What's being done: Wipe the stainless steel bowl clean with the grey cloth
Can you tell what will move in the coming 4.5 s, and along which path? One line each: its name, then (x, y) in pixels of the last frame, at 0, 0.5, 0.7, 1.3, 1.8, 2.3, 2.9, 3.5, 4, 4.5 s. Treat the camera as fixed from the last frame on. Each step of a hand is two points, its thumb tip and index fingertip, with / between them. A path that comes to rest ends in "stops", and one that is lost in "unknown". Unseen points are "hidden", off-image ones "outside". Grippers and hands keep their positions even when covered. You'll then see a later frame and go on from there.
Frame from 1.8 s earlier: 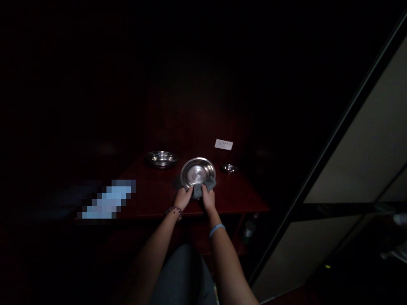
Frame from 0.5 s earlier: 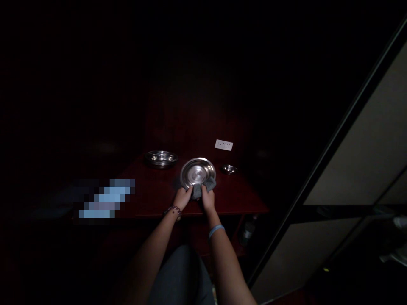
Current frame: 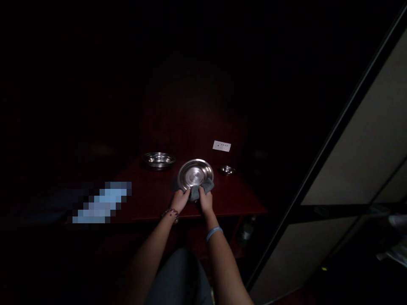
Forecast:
stainless steel bowl: (195, 176) (196, 175) (195, 176) (197, 175) (207, 173) (209, 173) (208, 173) (209, 173) (209, 173) hidden
grey cloth: (201, 190) (202, 188) (201, 190) (203, 188) (209, 187) (210, 187) (210, 187) (210, 187) (210, 187) hidden
left hand: (191, 188)/(192, 195) (191, 189)/(191, 197) (192, 188)/(191, 199) (194, 186)/(193, 187) (197, 188)/(192, 186) (193, 185)/(191, 191) (189, 190)/(192, 187) (200, 197)/(196, 199) (202, 198)/(201, 195) (202, 198)/(201, 200)
right hand: (201, 188)/(197, 189) (201, 187)/(198, 188) (202, 187)/(199, 189) (204, 185)/(200, 186) (210, 185)/(206, 185) stops

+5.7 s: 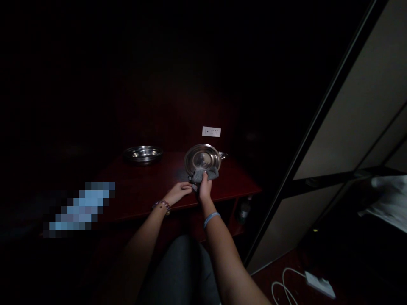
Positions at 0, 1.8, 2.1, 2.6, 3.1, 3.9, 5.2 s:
stainless steel bowl: (202, 160) (188, 166) (187, 166) (188, 166) (186, 168) (187, 168) hidden
grey cloth: (204, 175) (197, 178) (195, 178) (197, 177) (195, 178) (197, 177) (204, 175)
left hand: (194, 191)/(195, 189) (182, 178)/(181, 172) (179, 177)/(178, 173) (188, 180)/(186, 173) unknown
right hand: (205, 172)/(201, 173) (195, 175)/(192, 176) (192, 176)/(191, 178) (195, 175)/(192, 177) (194, 176)/(192, 180) (196, 175)/(194, 177) (204, 173)/(199, 176)

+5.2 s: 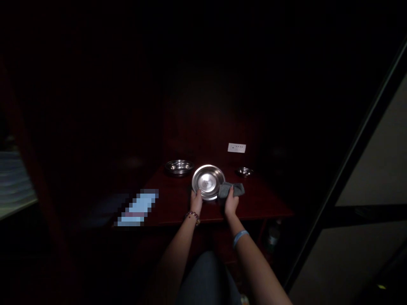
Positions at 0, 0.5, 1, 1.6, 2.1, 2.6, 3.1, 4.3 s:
stainless steel bowl: hidden (212, 186) (217, 191) (217, 191) (217, 192) (218, 192) (218, 193) (208, 184)
grey cloth: (231, 190) (242, 181) (215, 190) (212, 196) (216, 199) (212, 195) (221, 197) (245, 185)
right hand: (232, 187)/(226, 190) (235, 186)/(238, 181) (223, 198)/(219, 183) (213, 204)/(211, 198) (219, 205)/(221, 199) (212, 207)/(210, 197) (221, 206)/(223, 202) (254, 186)/(249, 186)

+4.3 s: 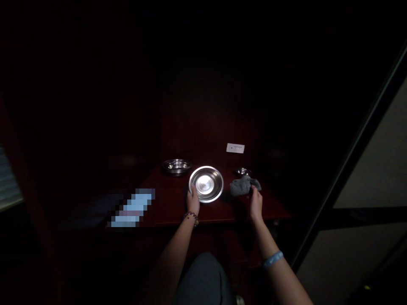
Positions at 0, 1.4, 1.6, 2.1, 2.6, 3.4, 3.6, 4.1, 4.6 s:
stainless steel bowl: (206, 184) (198, 180) (198, 180) (208, 185) (212, 188) (206, 182) (213, 184) (216, 182) (216, 182)
grey cloth: (244, 186) (218, 197) (216, 198) (218, 198) (221, 196) (217, 193) (222, 192) stops
left hand: (193, 185)/(195, 183) (184, 188)/(187, 186) (185, 187)/(185, 185) (197, 185)/(197, 182) (200, 186)/(200, 183) (193, 185)/(193, 181) (200, 185)/(198, 181) (215, 196)/(217, 193) (215, 196)/(217, 193)
right hand: (253, 187)/(248, 187) (227, 186)/(218, 190) (224, 186)/(216, 193) (226, 187)/(219, 193) (234, 188)/(236, 186) (221, 187)/(220, 192) (226, 186)/(221, 192) (227, 187)/(225, 187) (222, 188)/(221, 188)

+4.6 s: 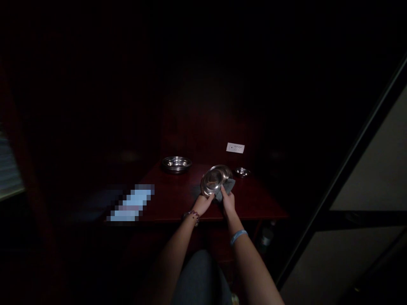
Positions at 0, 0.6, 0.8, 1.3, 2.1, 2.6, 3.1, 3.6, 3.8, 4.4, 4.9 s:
grey cloth: (224, 189) (225, 191) (224, 192) (223, 190) (222, 191) (226, 191) (221, 192) (214, 196) (215, 196) (221, 193) (219, 192)
left hand: (215, 194)/(217, 191) (215, 194)/(214, 191) (214, 193)/(213, 190) (208, 192)/(206, 188) unknown
right hand: (222, 186)/(220, 187) (223, 188)/(220, 187) (222, 188)/(220, 187) (222, 188)/(222, 188) (221, 188)/(219, 190) (225, 187)/(223, 189) (220, 188)/(219, 188) (215, 190)/(215, 186) (217, 190)/(217, 187) stops

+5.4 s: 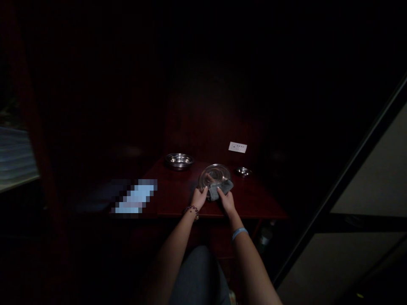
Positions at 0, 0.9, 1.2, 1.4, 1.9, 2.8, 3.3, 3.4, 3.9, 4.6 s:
left hand: (209, 187)/(210, 186) (209, 188)/(210, 184) (209, 188)/(210, 184) (209, 188)/(210, 184) (209, 188)/(210, 185) (210, 189)/(211, 187) (202, 181)/(202, 181) (202, 180)/(203, 181) (212, 185)/(213, 182) (210, 183)/(209, 180)

